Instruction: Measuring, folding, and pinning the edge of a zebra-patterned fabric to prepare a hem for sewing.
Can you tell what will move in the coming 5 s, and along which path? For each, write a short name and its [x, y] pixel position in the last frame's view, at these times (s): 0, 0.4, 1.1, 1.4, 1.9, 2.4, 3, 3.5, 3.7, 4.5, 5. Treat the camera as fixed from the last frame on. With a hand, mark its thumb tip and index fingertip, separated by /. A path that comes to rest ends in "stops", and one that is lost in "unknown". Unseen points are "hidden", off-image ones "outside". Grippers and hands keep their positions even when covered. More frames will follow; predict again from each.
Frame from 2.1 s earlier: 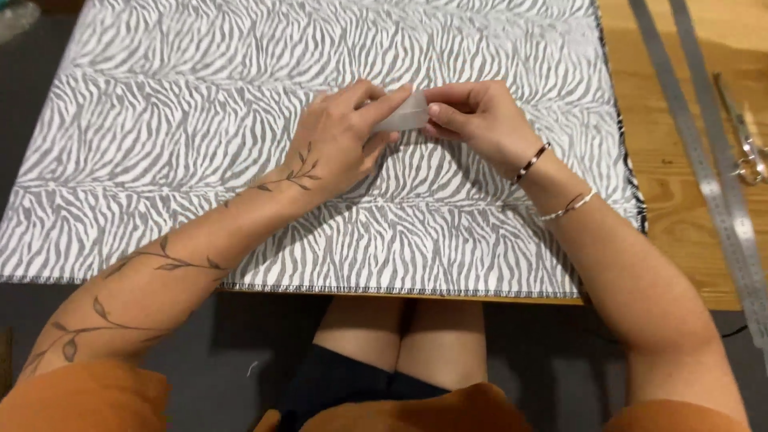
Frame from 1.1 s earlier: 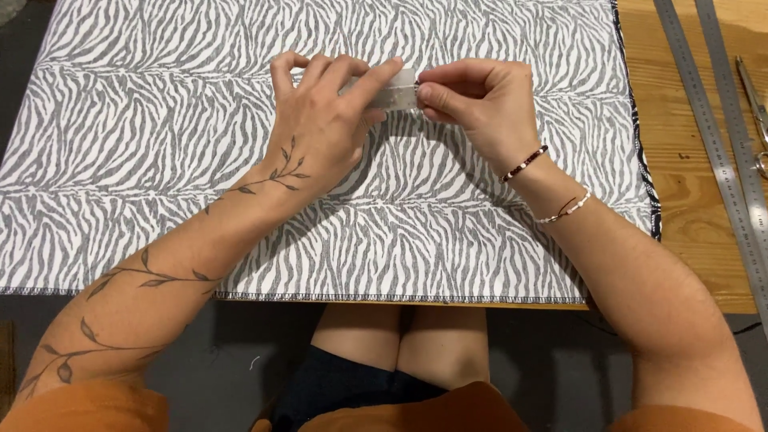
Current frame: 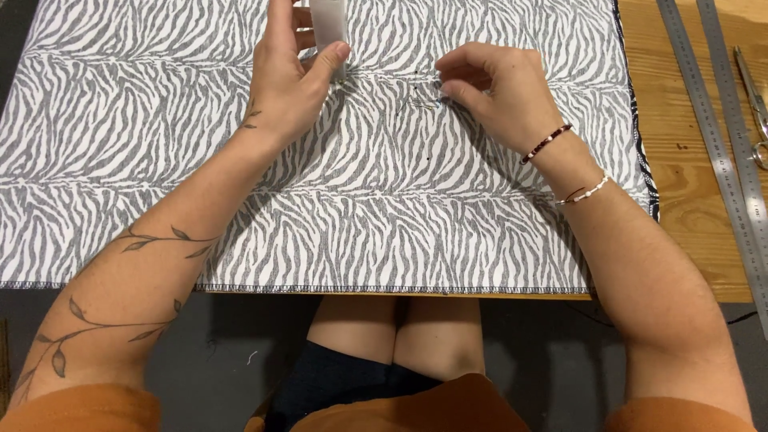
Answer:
translucent plastic pin container: [329, 29] [332, 28] [336, 60] [336, 60] [336, 60] hidden hidden hidden hidden hidden hidden
zebra-patterned fabric: [336, 150] [336, 150] [336, 150] [336, 150] [336, 150] [541, 193] [541, 203] [526, 197] [522, 198] [525, 201] [531, 206]
single sewing pin: hidden [432, 98] hidden hidden hidden hidden hidden hidden hidden [690, 271] [682, 267]
left hand: [345, 43]/outside [354, 49]/outside [527, 311]/[544, 276] [538, 306]/[555, 272] [646, 309]/[668, 289] [676, 281]/[677, 278] [652, 275]/[656, 281] [614, 276]/[647, 275] [625, 274]/[670, 269] [626, 281]/[675, 271] [664, 280]/[675, 271]
right hand: [442, 88]/[435, 72] [433, 107]/[432, 97] [585, 129]/[580, 140] [688, 260]/[682, 262] [724, 291]/[710, 287] [696, 297]/[702, 298] [692, 269]/[691, 274] [680, 260]/[678, 267] [672, 259]/[683, 271] [738, 273]/[697, 267] [726, 270]/[690, 269]

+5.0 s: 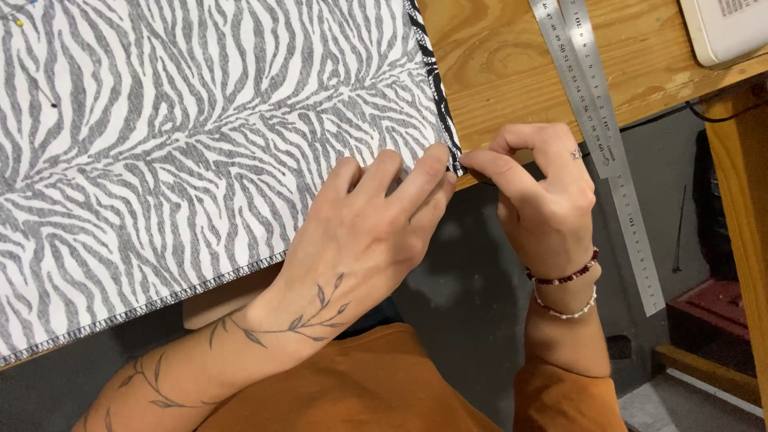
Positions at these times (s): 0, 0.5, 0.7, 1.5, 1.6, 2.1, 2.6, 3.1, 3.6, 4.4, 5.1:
zebra-patterned fabric: [204, 142] [210, 147] [206, 151] [208, 155] [209, 156] [207, 160] [201, 164] [192, 167] [191, 158] [167, 163] [126, 171]
single sewing pin: [460, 156] [469, 163] [459, 166] [463, 167] [461, 167] [457, 168] [445, 170] [438, 170] hidden hidden hidden
left hand: [429, 187]/[444, 168] [423, 181]/[440, 170] [427, 181]/[439, 173] [422, 179]/[436, 173] [421, 177]/[426, 179] [399, 194]/[423, 182] [389, 198]/[423, 179] [386, 197]/[420, 181] [347, 217]/[369, 212] [271, 225]/[309, 214] [180, 260]/[237, 244]
right hand: [505, 143]/[467, 156] [515, 145]/[475, 160] [486, 146]/[464, 164] [488, 148]/[474, 161] [491, 145]/[474, 160] [473, 150]/[467, 164] [465, 149]/[456, 168] [456, 170]/[451, 165] [447, 171]/[428, 171] [427, 224]/[382, 196] [350, 244]/[320, 220]

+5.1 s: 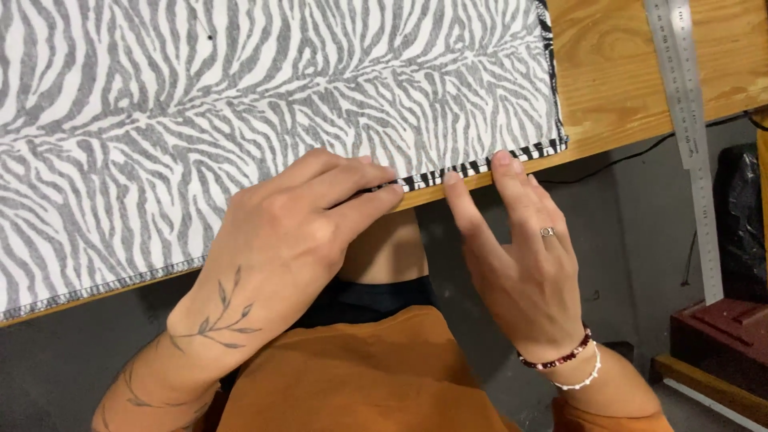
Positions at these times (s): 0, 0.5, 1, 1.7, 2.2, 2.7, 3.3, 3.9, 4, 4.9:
zebra-patterned fabric: [264, 118] [251, 124] [238, 126] [225, 131] [217, 131] [205, 129] [189, 129] [161, 131] [159, 129] [135, 122]
left hand: [331, 201]/[394, 190] [329, 212]/[360, 198] [235, 235]/[285, 217] [111, 256]/[161, 247] [103, 271]/[124, 255] [59, 281]/[77, 267] [10, 301]/[10, 283] outside outside outside
right hand: [475, 205]/[455, 178] [439, 224]/[409, 184] [409, 219]/[349, 207] [353, 226]/[281, 223] [268, 264]/[245, 231] [263, 250]/[195, 245] [189, 256]/[143, 256] [57, 337]/[67, 281] [67, 321]/[58, 281] [24, 314]/outside

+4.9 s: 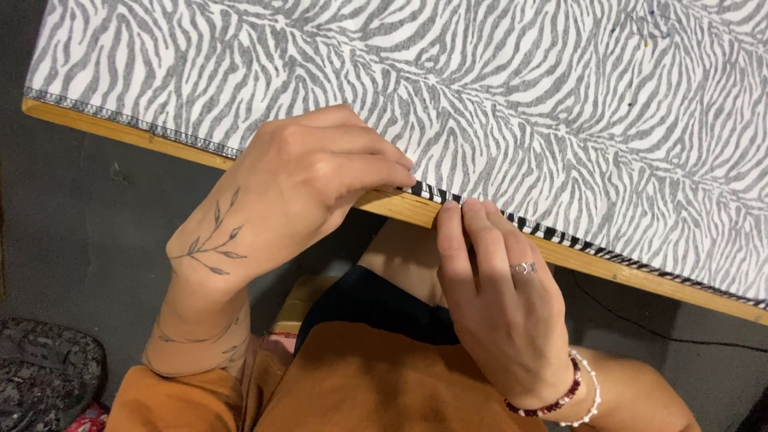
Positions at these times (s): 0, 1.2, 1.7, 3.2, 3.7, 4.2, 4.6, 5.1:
zebra-patterned fabric: [444, 106] [460, 84] [462, 88] [648, 57] outside outside [742, 95] [678, 121]
left hand: [393, 176]/[408, 181] [310, 155]/[329, 155] [272, 126]/[273, 128] [684, 321]/[732, 286] unknown
right hand: [467, 223]/[449, 206] [407, 200]/[356, 177] [417, 196]/[291, 155] outside outside outside outside outside

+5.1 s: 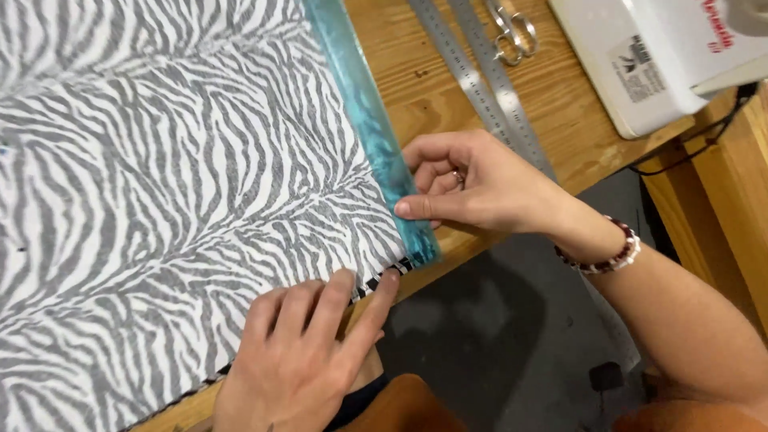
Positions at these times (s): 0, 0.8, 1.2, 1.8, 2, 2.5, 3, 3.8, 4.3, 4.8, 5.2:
zebra-patterned fabric: [180, 192] [224, 198] [222, 205] [219, 206] [219, 207] [219, 210] [194, 216] [145, 248] stops
turquoise plastic ruler: [366, 120] [358, 117] [359, 124] [361, 132] [362, 134] [364, 137] [362, 146] [294, 185] stops
left hand: [367, 324]/[388, 276] [359, 289]/[388, 267] [358, 293]/[387, 264] [359, 294]/[386, 265] [362, 295]/[385, 266] [359, 295]/[385, 266] [330, 330]/[333, 320] [297, 350]/[299, 324] stops
right hand: [397, 211]/[403, 193] [394, 212]/[390, 197] [394, 213]/[392, 197] [393, 215]/[393, 197] [393, 215]/[402, 197] [395, 215]/[398, 193] [393, 220]/[402, 202] [330, 259]/[336, 229] [328, 254]/[324, 208] [327, 251]/[323, 208] [326, 250]/[325, 215]

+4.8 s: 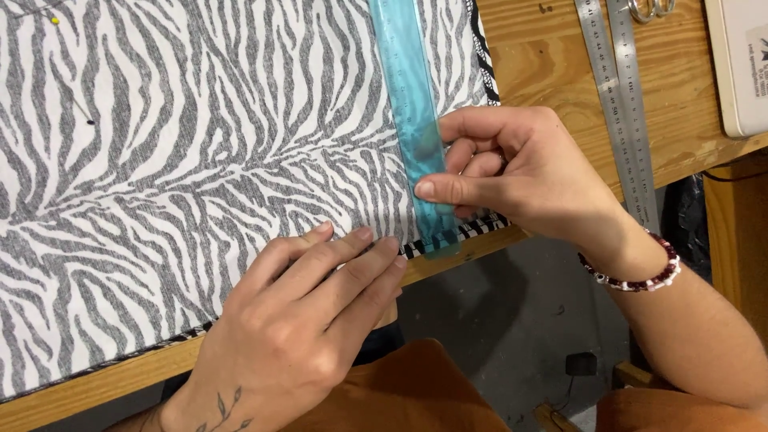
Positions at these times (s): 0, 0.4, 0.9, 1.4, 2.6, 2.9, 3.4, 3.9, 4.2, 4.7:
zebra-patterned fabric: [222, 156] [222, 154] [195, 169] [204, 174] [226, 174] [223, 173] [232, 170] [211, 176] [160, 177] [166, 184]
turquoise plastic ruler: [414, 114] [414, 112] [472, 99] stops
left hand: [399, 290]/[400, 263] [400, 291]/[398, 264] [403, 256]/[400, 273] [415, 240]/[388, 276] [372, 248]/[388, 261] [401, 263]/[391, 261] [384, 231]/[406, 248] [360, 239]/[391, 250] [367, 229]/[386, 253] [377, 263]/[368, 265]
right hand: [428, 194]/[425, 147] [428, 192]/[428, 155] [464, 181]/[465, 156] [449, 245]/[446, 239] [471, 277]/[454, 250] [467, 264]/[418, 252] [480, 276]/[456, 244] [470, 270]/[452, 248] [469, 260]/[452, 259] [425, 298]/[413, 271]

